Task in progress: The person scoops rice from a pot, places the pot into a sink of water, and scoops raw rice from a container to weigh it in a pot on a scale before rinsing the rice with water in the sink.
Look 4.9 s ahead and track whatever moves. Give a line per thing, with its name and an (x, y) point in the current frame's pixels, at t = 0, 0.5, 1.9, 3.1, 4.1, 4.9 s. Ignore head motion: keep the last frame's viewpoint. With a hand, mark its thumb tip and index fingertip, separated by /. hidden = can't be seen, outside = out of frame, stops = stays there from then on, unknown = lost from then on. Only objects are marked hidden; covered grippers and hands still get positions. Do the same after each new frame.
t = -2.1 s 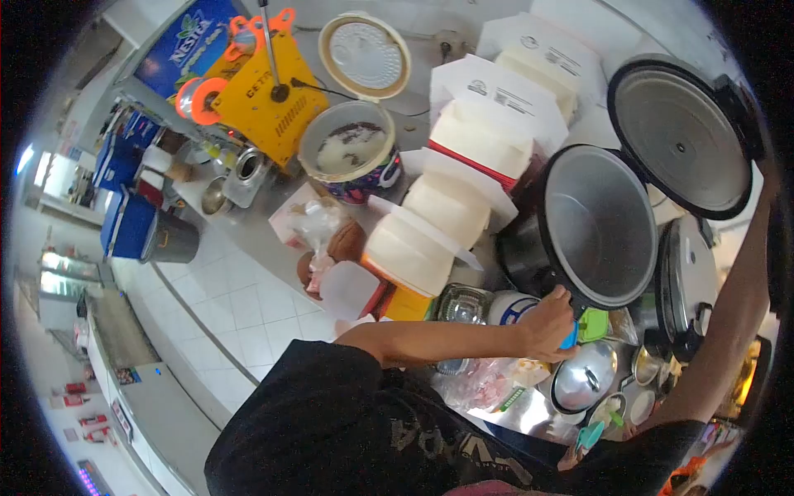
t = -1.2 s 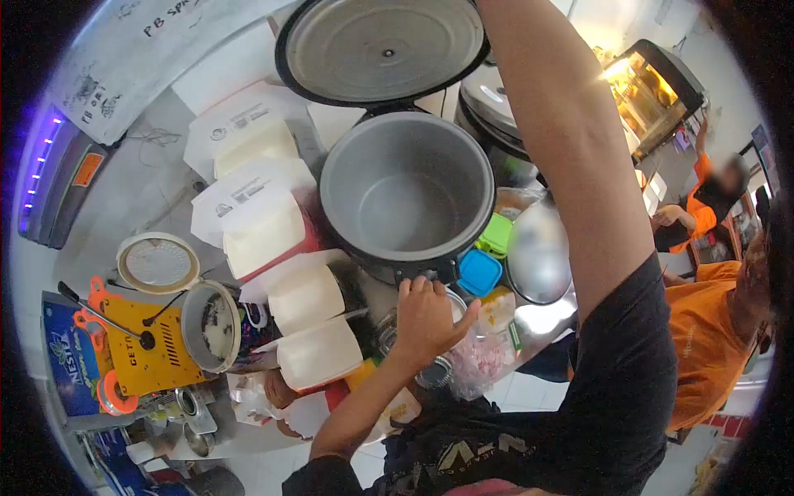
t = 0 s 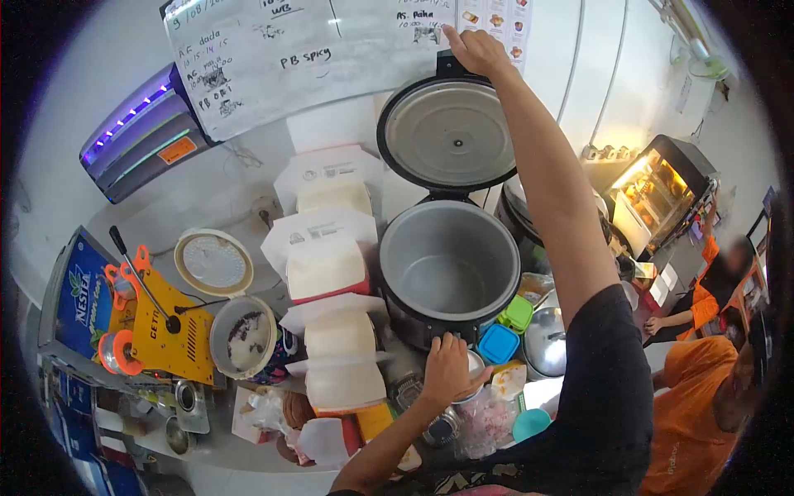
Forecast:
left hand: (491, 368)/(461, 350) (492, 366)/(461, 348) (491, 365)/(457, 339) (288, 445)/(288, 439) (207, 388)/(214, 391) (215, 366)/(218, 367)
right hand: (449, 38)/(456, 41) (453, 25)/(465, 39) (452, 51)/(461, 50) (436, 478)/(382, 462) (259, 297)/(265, 293) (253, 296)/(256, 299)

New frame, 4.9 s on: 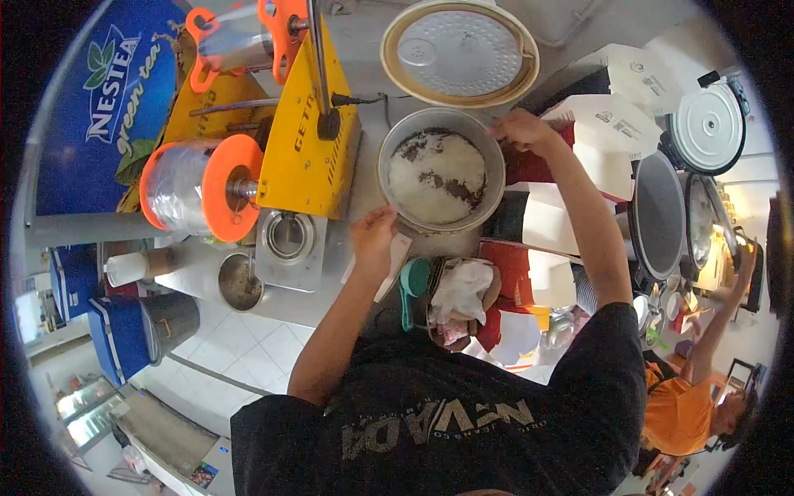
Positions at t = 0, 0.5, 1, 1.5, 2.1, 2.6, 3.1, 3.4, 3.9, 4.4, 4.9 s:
grey inner pot with cooked rice: (440, 170) (403, 253) (332, 357) (351, 337) (351, 337) (355, 333) (318, 311) (316, 310) (316, 310) (321, 310) (324, 309)
teal plastic rice scoop: (413, 284) (413, 284) (413, 284) (413, 284) (413, 284) (413, 284) (414, 281) (416, 282) (328, 314) (346, 296) (349, 304)
steel cup sealer tray with round holder: (289, 244) (289, 244) (289, 244) (289, 244) (296, 221) (296, 212) stops
left hand: (393, 210)/(392, 210) (308, 321)/(315, 310) (285, 381)/(290, 380) (316, 366)/(320, 363) (309, 369)/(316, 370) (306, 357)/(313, 355) (281, 345)/(280, 334) (271, 346)/(270, 337) (285, 345)/(287, 346) (281, 337)/(284, 344) (284, 339)/(288, 343)
right hand: (494, 131)/(493, 136) (513, 201)/(506, 198) (380, 340)/(382, 340) (305, 315)/(311, 309) (282, 253)/(286, 250) (391, 373)/(409, 369) (397, 331)/(408, 325) (400, 320)/(406, 307) (314, 340)/(330, 341) (322, 309)/(334, 314) (331, 326)/(341, 316)

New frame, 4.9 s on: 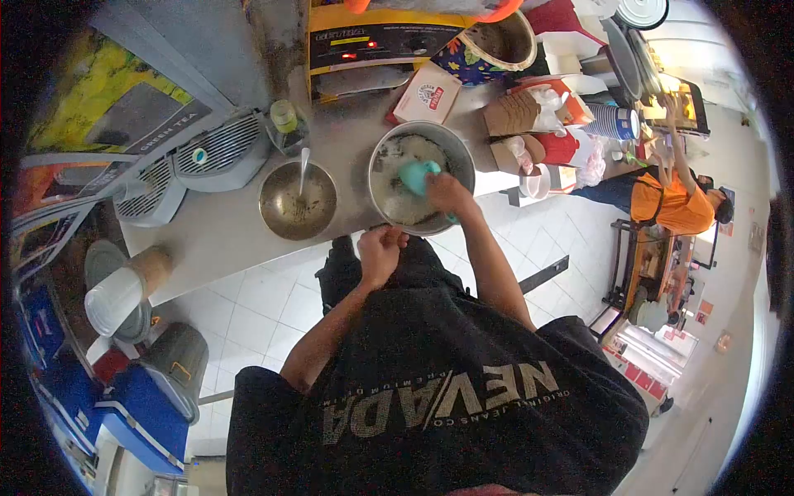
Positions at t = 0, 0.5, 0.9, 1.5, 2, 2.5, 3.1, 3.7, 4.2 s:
grey inner pot with cooked rice: (421, 177) (425, 176) (422, 177) (409, 166) (410, 167) (415, 162) (408, 162) stops
teal plastic rice scoop: (421, 177) (420, 151) (416, 174) (384, 173) (403, 191) (415, 182) (432, 161) (444, 168) (531, 159)
left hand: (400, 228)/(402, 235) (405, 221)/(404, 231) (393, 215)/(390, 228) (374, 204)/(368, 208) (374, 201)/(367, 206) (360, 198)/(352, 206) (337, 350)/(317, 313) (389, 298)/(378, 272) (458, 269)/(451, 272)
right hand: (430, 196)/(432, 183) (427, 158)/(437, 159) (427, 173)/(439, 169) (390, 164)/(406, 160) (409, 179)/(424, 178) (414, 169)/(436, 168) (455, 160)/(464, 182) (462, 172)/(469, 198) (545, 163)/(550, 186)

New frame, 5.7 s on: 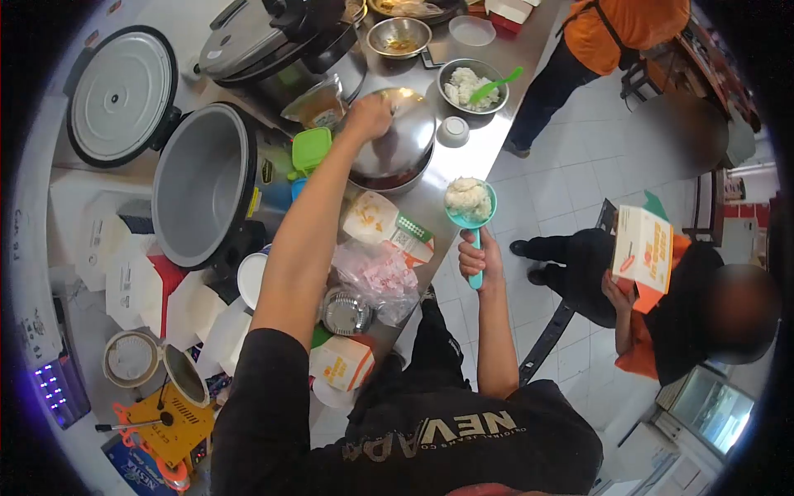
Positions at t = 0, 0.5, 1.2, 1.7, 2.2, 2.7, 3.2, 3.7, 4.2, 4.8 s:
teal plastic rice scoop: (470, 211) (428, 123) (490, 231) (465, 293) (243, 467) (258, 449) (262, 444) (261, 448) (268, 449) (268, 445)
shiny steel pot lid: (392, 131) (367, 77) (392, 145) (385, 160) stops
left hand: (393, 99)/(378, 107) (346, 37)/(336, 61) (405, 124)/(390, 126) (364, 249)/(343, 221) (254, 493)/(254, 490) (265, 480)/(262, 478) (264, 478)/(263, 477) (264, 479)/(266, 478) (262, 474)/(264, 473) (272, 483)/(276, 483)
right hand: (481, 222)/(474, 239) (436, 136)/(441, 153) (506, 238)/(492, 256) (482, 312)/(465, 314) (244, 470)/(244, 464) (254, 447)/(265, 448) (259, 446)/(258, 436) (256, 445)/(262, 446) (264, 448)/(272, 446) (261, 442)/(260, 436)

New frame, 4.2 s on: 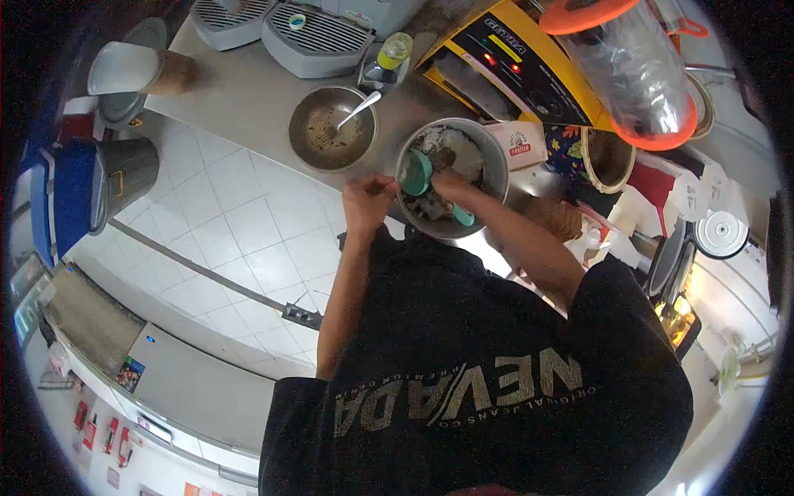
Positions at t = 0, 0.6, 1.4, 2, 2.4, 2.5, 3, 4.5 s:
grey inner pot with cooked rice: (452, 177) (452, 193) (453, 194) (449, 192) (450, 198) (448, 195) (444, 187) (458, 168)
teal plastic rice scoop: (419, 176) (443, 189) (422, 208) (426, 211) (426, 209) (426, 204) (436, 200) (604, 330)
left hand: (395, 185)/(391, 185) (399, 225)/(390, 227) (406, 224)/(399, 225) (393, 199)/(389, 198) (403, 168)/(398, 167) (400, 167)/(391, 164) (406, 228)/(395, 240) (619, 354)/(624, 346)
right hand: (434, 177)/(433, 188) (463, 189)/(465, 182) (440, 198)/(447, 197) (447, 203)/(444, 197) (446, 207)/(450, 212) (446, 200)/(451, 206) (453, 194)/(449, 182) (601, 332)/(594, 341)

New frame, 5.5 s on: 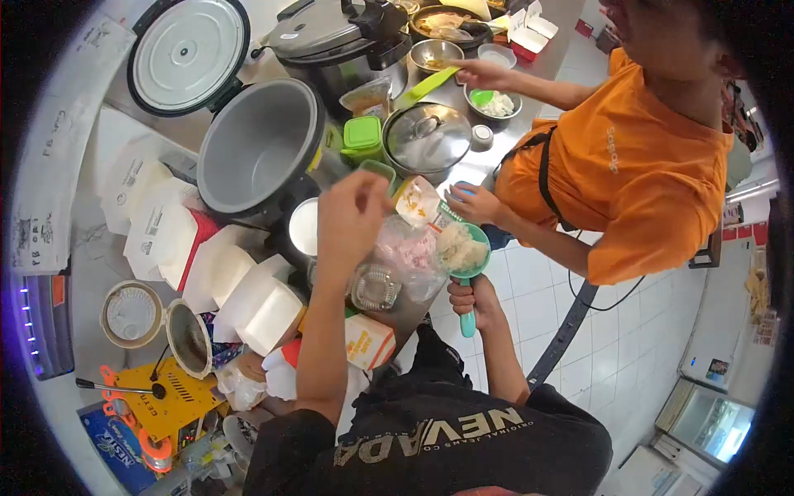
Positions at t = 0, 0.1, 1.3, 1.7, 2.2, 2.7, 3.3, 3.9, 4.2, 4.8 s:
grey inner pot with cooked rice: (242, 434) (242, 434) (242, 434) (242, 434) (242, 434) (242, 434) (242, 434) (247, 456) outside outside
teal plastic rice scoop: (464, 258) (467, 254) (500, 159) (483, 213) (405, 287) (240, 456) (257, 419) hidden hidden hidden
left hand: (386, 185)/(386, 191) (387, 159)/(385, 161) (426, 105)/(419, 107) (428, 130)/(431, 120) (315, 367)/(313, 354) outside (263, 481)/(264, 478) (262, 482)/(262, 480) outside outside
right hand: (464, 267)/(462, 280) (467, 263)/(464, 274) (508, 171)/(495, 179) (499, 221)/(486, 230) (434, 280)/(424, 283) (237, 452)/(239, 443) (241, 415)/(243, 407) (224, 440)/(225, 435) outside outside

